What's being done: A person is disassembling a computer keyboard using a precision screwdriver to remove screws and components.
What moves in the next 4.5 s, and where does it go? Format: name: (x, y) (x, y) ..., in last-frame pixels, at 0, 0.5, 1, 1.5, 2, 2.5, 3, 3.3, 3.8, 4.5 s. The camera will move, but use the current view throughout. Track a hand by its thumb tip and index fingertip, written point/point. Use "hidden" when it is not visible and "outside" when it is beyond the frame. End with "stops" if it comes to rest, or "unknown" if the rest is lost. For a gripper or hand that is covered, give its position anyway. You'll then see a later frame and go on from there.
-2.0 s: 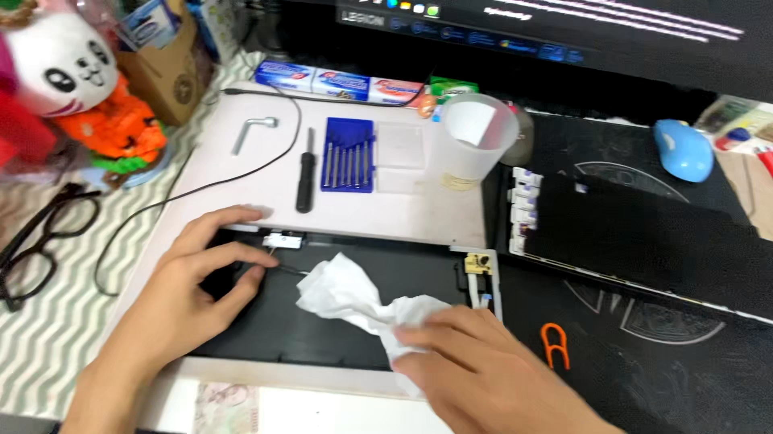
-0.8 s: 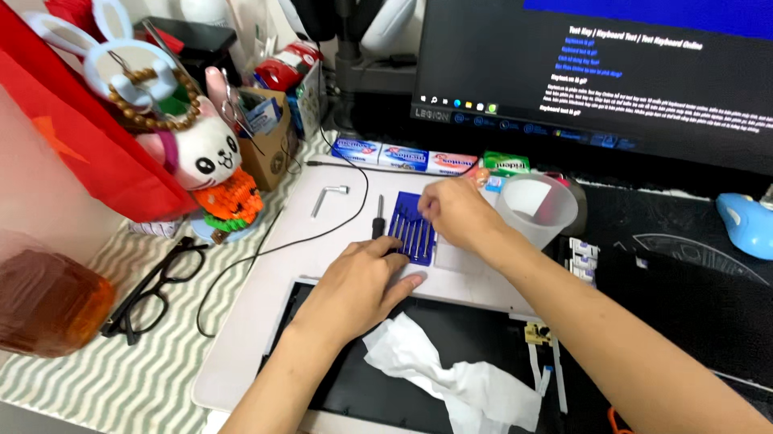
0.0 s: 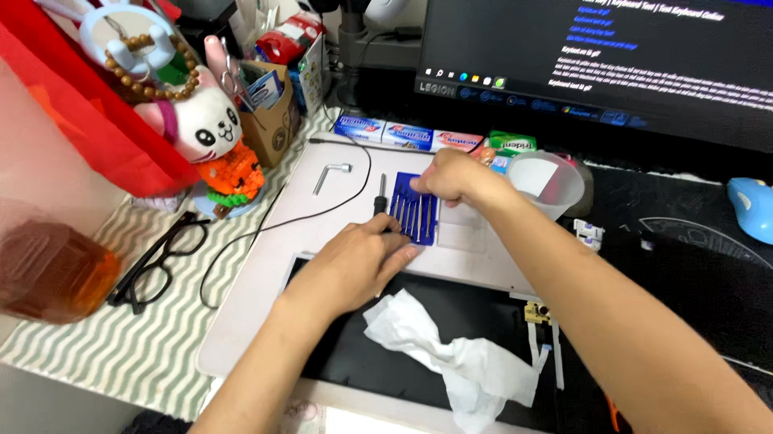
silver precision screwdriver: (422, 215) (341, 244) (329, 257) (314, 256) (321, 250) (324, 248) (328, 251) stops
left hand: (413, 251)/(410, 244) (357, 252)/(358, 233) (322, 258)/(326, 252) (329, 254)/(351, 246) (337, 257)/(350, 255) (337, 258)/(350, 256) (337, 256)/(350, 253) (343, 266)/(349, 262) (350, 266)/(355, 268) (350, 265)/(357, 260)
right hand: (416, 183)/(426, 183) (340, 243)/(343, 225) (347, 257)/(342, 242) (346, 253)/(345, 257) (345, 255)/(342, 258) (344, 255)/(345, 256) (343, 259)/(350, 257) (354, 245)/(362, 259) (350, 252)/(355, 266) (345, 252)/(360, 258)

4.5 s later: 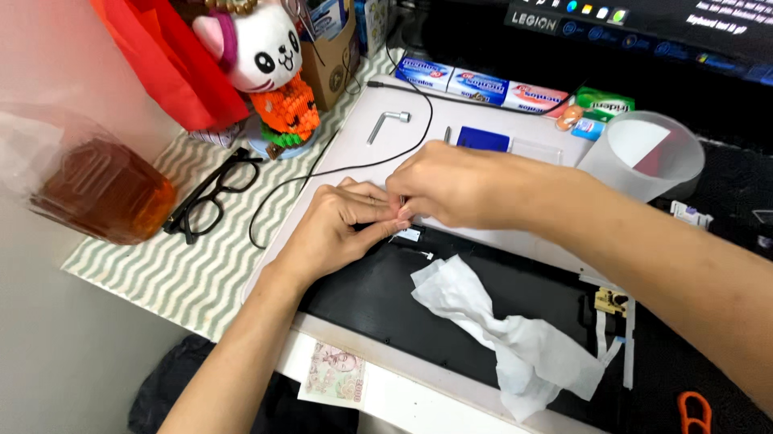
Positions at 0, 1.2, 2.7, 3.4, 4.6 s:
left hand: (406, 223)/(414, 219) (408, 222)/(398, 227) (410, 226)/(402, 220) (411, 229)/(396, 220) (411, 222)/(408, 222)
right hand: (402, 209)/(418, 217) (430, 205)/(439, 217) (424, 207)/(431, 217) (420, 205)/(443, 213) (413, 207)/(428, 211)

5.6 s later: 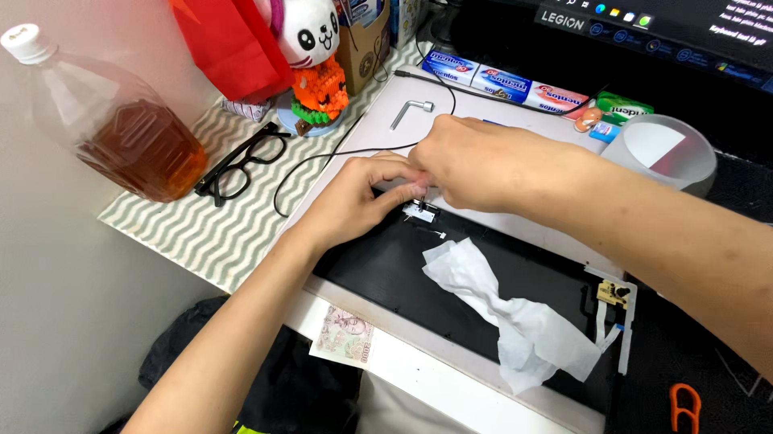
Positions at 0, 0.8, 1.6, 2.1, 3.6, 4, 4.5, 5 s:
silver precision screwdriver: (422, 193) hidden hidden (446, 182) (607, 304) (483, 197) (605, 232) (591, 392)
left hand: (424, 192)/(433, 186) (429, 201)/(423, 194) (427, 220)/(428, 198) (418, 220)/(424, 216) (480, 120)/(489, 121) (389, 199)/(399, 189) (497, 127)/(495, 126) (500, 124)/(506, 129)
right hand: (440, 178)/(449, 187) (439, 189)/(449, 192) (433, 185)/(444, 193) (464, 167)/(466, 174) (606, 311)/(596, 304) (500, 198)/(497, 210) (587, 242)/(597, 251) (572, 388)/(602, 404)

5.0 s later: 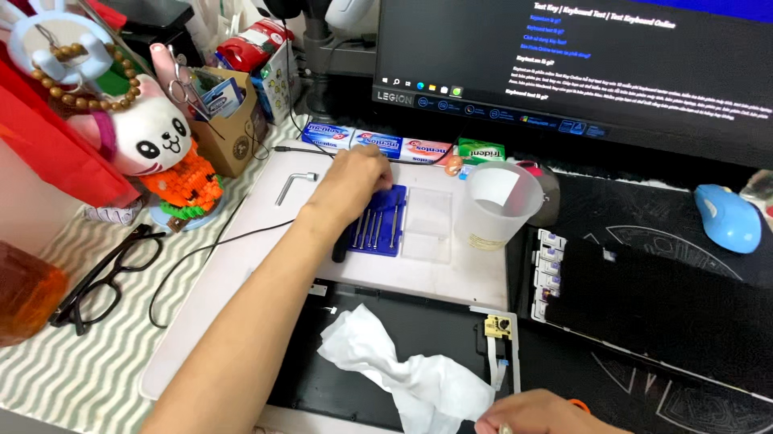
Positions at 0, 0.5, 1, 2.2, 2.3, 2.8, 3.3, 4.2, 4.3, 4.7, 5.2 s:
silver precision screwdriver: (505, 428) outside (313, 287) (278, 266) (277, 266) hidden hidden hidden hidden hidden hidden
left hand: (380, 181)/(387, 184) (404, 230)/(411, 230) (266, 298)/(278, 282) (285, 285)/(291, 283) (284, 284)/(290, 284) (286, 280)/(274, 289) (289, 282)/(271, 286) (285, 281)/(274, 282) stops
right hand: (487, 430)/outside (450, 425)/outside (319, 284)/(316, 279) (279, 279)/(289, 278) (273, 284)/(285, 274) (296, 271)/(313, 271) (314, 270)/(317, 272) (304, 265)/(310, 272) (307, 266)/(309, 271) (293, 264)/(306, 268) (294, 271)/(301, 277)

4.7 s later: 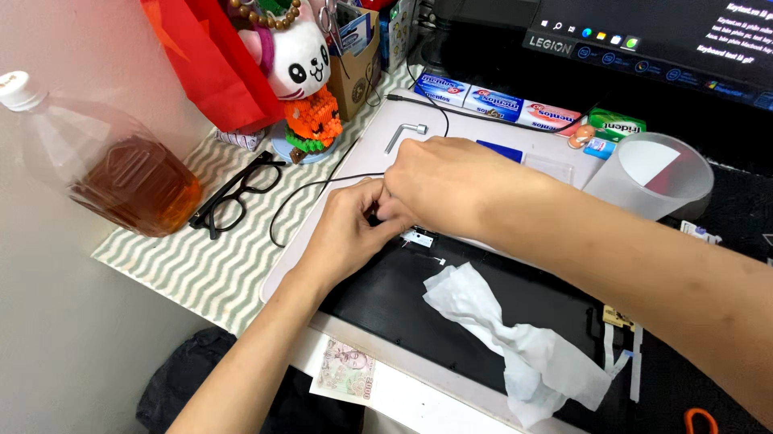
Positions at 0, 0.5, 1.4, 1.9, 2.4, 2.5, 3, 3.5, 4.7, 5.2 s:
silver precision screwdriver: hidden hidden hidden hidden hidden hidden hidden hidden outside (621, 345)
left hand: (409, 226)/(388, 221) (410, 225)/(395, 219) (416, 218)/(399, 220) (415, 219)/(406, 208) (417, 228)/(403, 212) (410, 224)/(406, 214) (422, 224)/(389, 221) (411, 239)/(376, 235) (526, 211)/(535, 217) (392, 248)/(404, 230)
right hand: (421, 206)/(433, 212) (420, 213)/(426, 220) (438, 208)/(431, 219) (416, 208)/(424, 203) (405, 213)/(416, 207) (409, 210)/(419, 208) (406, 212)/(408, 215) (386, 219)/(397, 207) outside/(684, 411) (617, 326)/(575, 289)

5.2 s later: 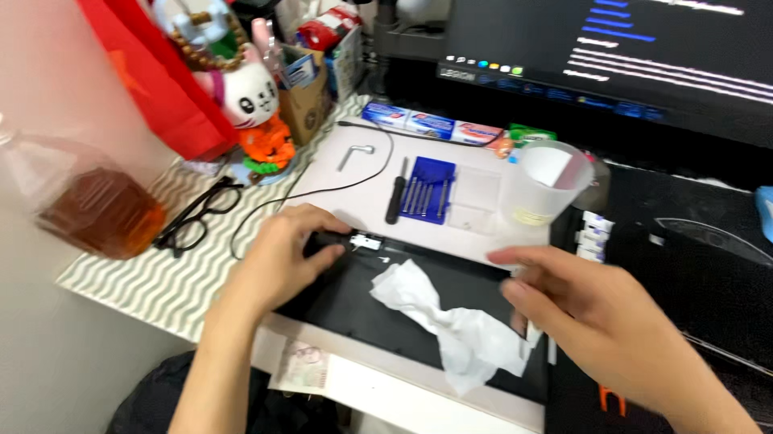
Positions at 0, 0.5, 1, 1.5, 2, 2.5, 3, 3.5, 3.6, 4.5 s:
silver precision screwdriver: (519, 307) (421, 266) hidden hidden hidden hidden hidden (416, 259) (416, 259) (452, 292)
left hand: (339, 250)/(348, 233) (348, 264)/(349, 259) (336, 243)/(336, 243) (340, 243)/(343, 240) (345, 243)/(344, 241) (345, 240)/(345, 239) (341, 232)/(347, 226) (346, 222)/(351, 226) (347, 222)/(353, 223) (346, 221)/(357, 227)
right hand: (514, 292)/(485, 268) (425, 278)/(419, 257) (386, 247)/(382, 250) (382, 245)/(388, 250) (381, 252)/(385, 253) (380, 251)/(379, 250) (407, 249)/(401, 232) (409, 236)/(401, 239) (409, 232)/(400, 232) (431, 290)/(427, 293)

